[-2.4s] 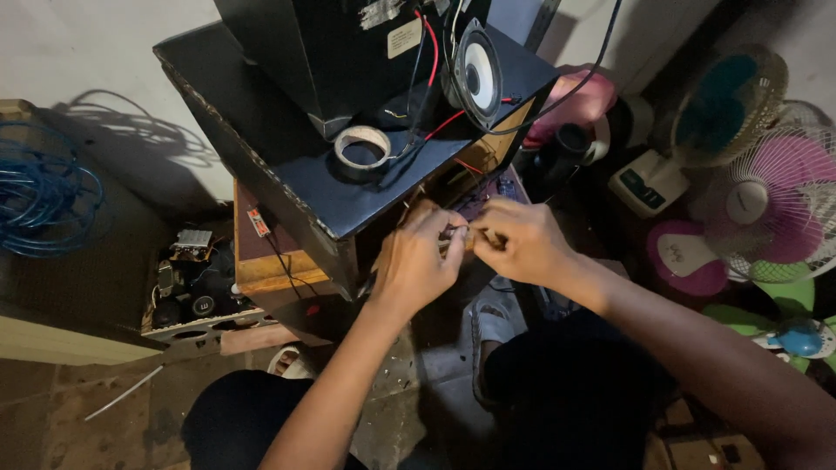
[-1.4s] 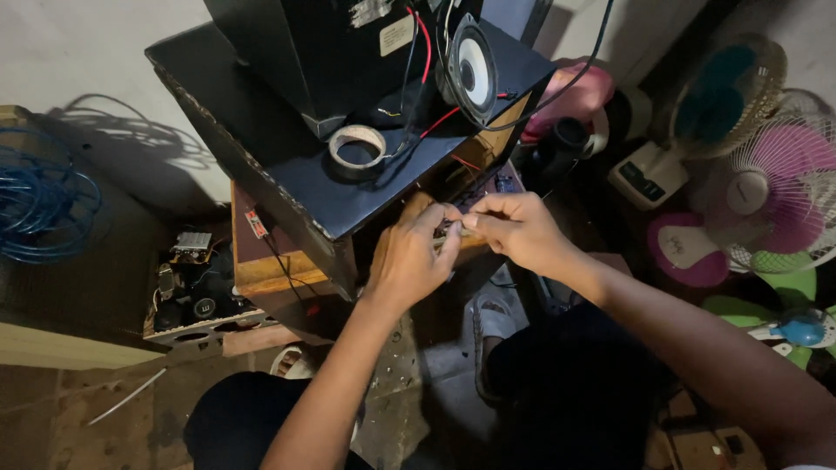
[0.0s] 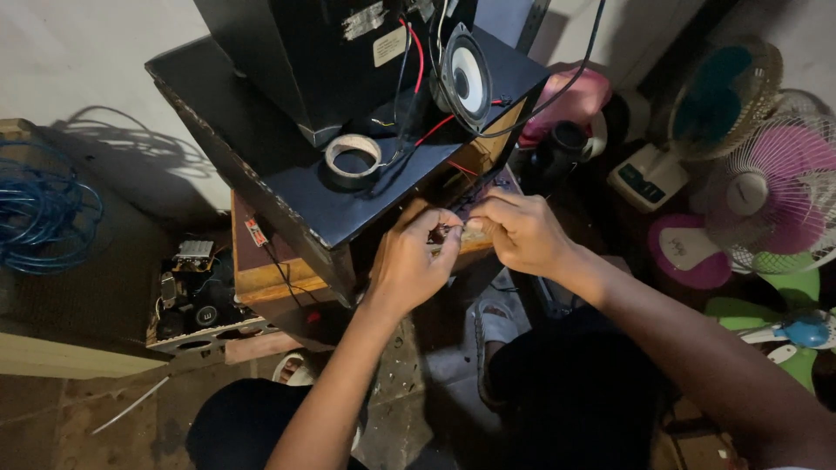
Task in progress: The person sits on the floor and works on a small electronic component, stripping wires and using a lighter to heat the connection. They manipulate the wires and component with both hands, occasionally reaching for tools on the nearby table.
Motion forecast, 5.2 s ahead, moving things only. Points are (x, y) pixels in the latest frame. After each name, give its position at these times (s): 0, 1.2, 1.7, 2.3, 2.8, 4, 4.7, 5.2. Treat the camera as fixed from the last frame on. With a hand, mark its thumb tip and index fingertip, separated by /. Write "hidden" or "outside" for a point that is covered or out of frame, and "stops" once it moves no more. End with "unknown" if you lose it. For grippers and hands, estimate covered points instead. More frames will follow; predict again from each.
left hand: (456, 232)/(457, 222) (452, 226)/(452, 222) (453, 225)/(453, 220) (455, 224)/(457, 219) (446, 218)/(451, 214) (448, 210)/(399, 199) (426, 207)/(428, 221) (419, 212)/(422, 215)
right hand: (470, 218)/(470, 222) (471, 214)/(464, 216) (471, 214)/(469, 217) (472, 212)/(472, 228) (475, 209)/(478, 233) (476, 211)/(473, 229) (470, 210)/(472, 233) (463, 216)/(467, 239)

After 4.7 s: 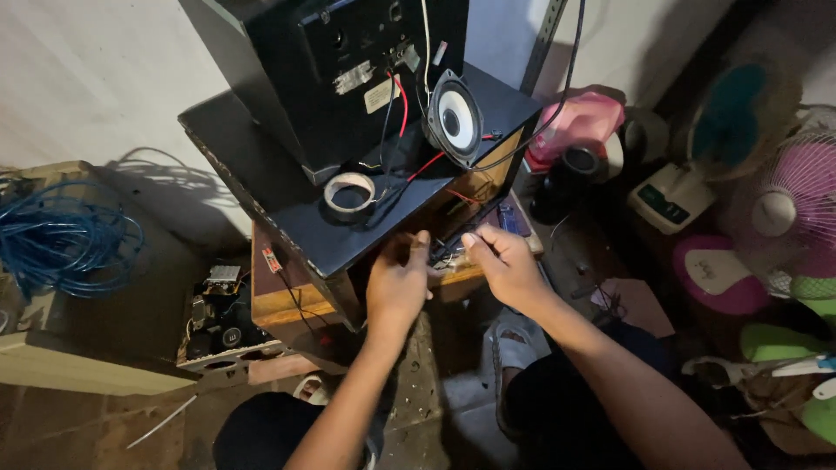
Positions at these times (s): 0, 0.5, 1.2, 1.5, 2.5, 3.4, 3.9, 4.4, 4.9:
thin wires with black connector: (452, 243) (448, 251) (456, 251) (451, 254) (454, 254) (445, 250) (429, 252) (439, 247) (456, 248)
left hand: (425, 236)/(429, 249) (416, 241)/(422, 244) (441, 238)/(425, 226) (443, 245)/(438, 238) (450, 266)/(450, 259) (441, 251)/(440, 247) (433, 266)/(443, 259) (436, 256)/(439, 241) (447, 255)/(449, 252)
right hand: (468, 238)/(471, 261) (462, 244)/(467, 266) (461, 255)/(468, 270) (457, 251)/(463, 262) (461, 245)/(471, 271) (452, 271)/(446, 238) (428, 252)/(425, 235) (441, 243)/(443, 236) (464, 233)/(466, 233)

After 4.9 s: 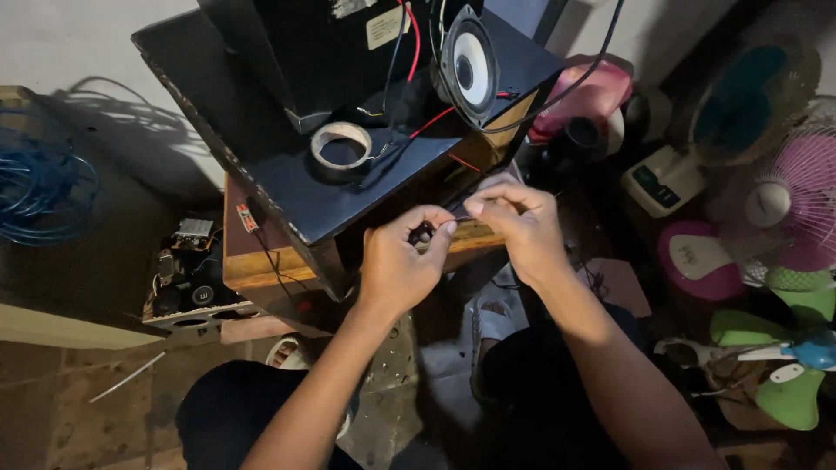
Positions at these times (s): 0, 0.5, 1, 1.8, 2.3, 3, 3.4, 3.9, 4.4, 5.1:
small red-and-white component with lead: (247, 217) (247, 217) (247, 217) (247, 217) (247, 217) (247, 217) (247, 217) hidden hidden (474, 250)
left hand: (448, 227)/(451, 224) (442, 230)/(447, 227) (438, 231)/(447, 231) (442, 235)/(443, 226) (447, 233)/(446, 225) (437, 230)/(439, 223) (426, 247)/(432, 225) (264, 233)/(240, 230) (256, 236)/(247, 246) (483, 256)/(482, 235)
right hand: (469, 204)/(471, 204) (460, 220)/(460, 202) (463, 218)/(464, 218) (470, 210)/(470, 228) (474, 205)/(475, 222) (450, 222)/(448, 208) (449, 208)/(448, 197) (456, 197)/(457, 183) (452, 209)/(452, 195) (468, 195)/(463, 186)

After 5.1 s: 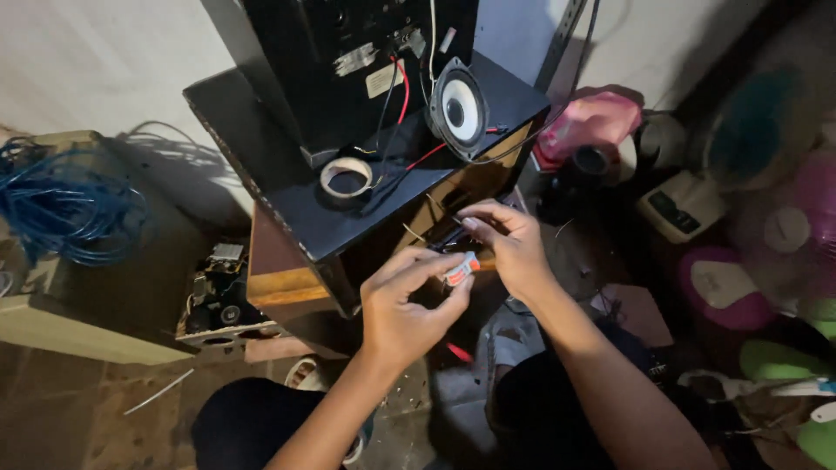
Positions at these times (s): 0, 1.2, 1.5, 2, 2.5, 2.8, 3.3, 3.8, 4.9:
small red-and-white component with lead: (460, 270) (433, 244) stops
left hand: (467, 276)/(464, 256) (437, 255)/(430, 236) (436, 255)/(432, 232) (438, 256)/(433, 230) (440, 255)/(433, 230) (442, 257)/(435, 233) (446, 257)/(439, 231) stops
right hand: (463, 221)/(459, 212) (469, 221)/(467, 220) (470, 224)/(466, 224) (468, 227)/(466, 229) (469, 220)/(467, 224) (468, 224)/(465, 225) (459, 232)/(459, 232) (456, 231)/(453, 235) (450, 232)/(448, 239)

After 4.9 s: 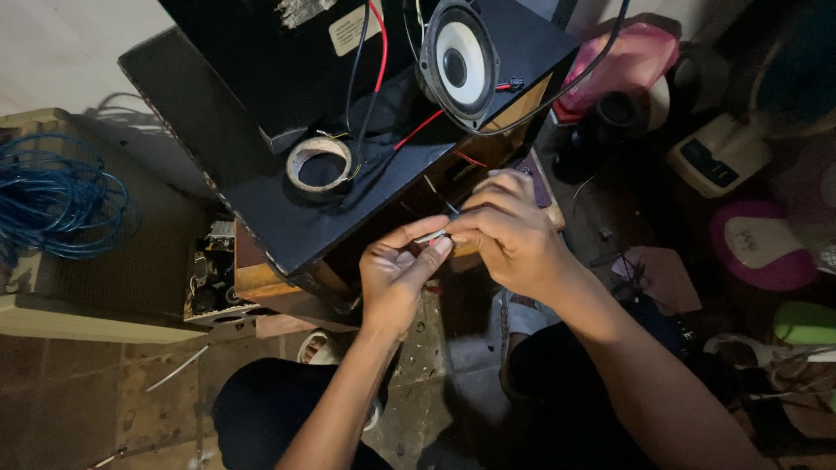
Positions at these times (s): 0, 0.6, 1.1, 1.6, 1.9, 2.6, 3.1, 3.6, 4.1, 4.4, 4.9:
small red-and-white component with lead: (431, 236) (428, 234) (423, 237) (425, 239) (425, 241) (419, 231) (418, 229) (414, 235) stops
left hand: (449, 243)/(444, 221) (447, 241)/(438, 217) (433, 244)/(427, 215) (436, 247)/(426, 217) (442, 253)/(430, 218) (420, 237)/(420, 209) (417, 236)/(420, 209) (422, 239)/(417, 206) (434, 239)/(428, 207) (436, 239)/(432, 207) (435, 244)/(423, 203)
right hand: (452, 222)/(449, 230) (463, 221)/(452, 216) (508, 197)/(495, 186) (473, 227)/(471, 198) (474, 221)/(469, 213) (479, 222)/(474, 215) (454, 229)/(449, 211) (440, 233)/(447, 220) (438, 229)/(445, 232) (441, 229)/(446, 232) (437, 237)/(442, 237)

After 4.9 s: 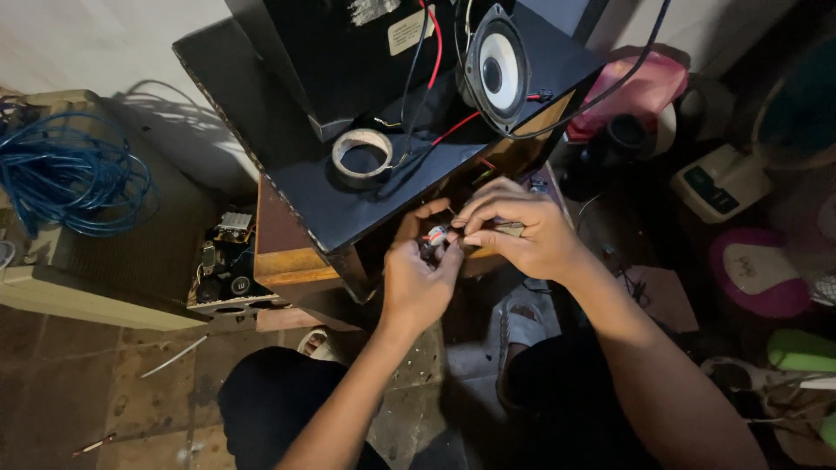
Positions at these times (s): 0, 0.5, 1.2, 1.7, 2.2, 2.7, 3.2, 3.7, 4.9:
small red-and-white component with lead: (436, 236) (432, 233) (437, 240) (435, 237) (441, 230) (445, 223) (442, 227) (467, 237) (466, 224)
thin wires with black connector: (457, 232) (463, 230) (461, 231) (463, 233) (469, 224) (469, 220) (472, 217) (479, 217) (490, 210)
left hand: (455, 241)/(447, 202) (445, 231)/(453, 219) (456, 237)/(456, 231) (453, 235)/(453, 237) (458, 227)/(461, 224) (449, 229)/(463, 191) (465, 219)/(464, 212) (455, 222)/(468, 214) (478, 232)/(474, 199)
right hand: (460, 234)/(465, 234) (467, 227)/(469, 223) (466, 228)/(467, 228) (468, 235)/(465, 224) (473, 218)/(473, 218) (480, 211)/(480, 210) (478, 214)/(480, 216) (488, 209)/(485, 210) (504, 204)/(500, 205)

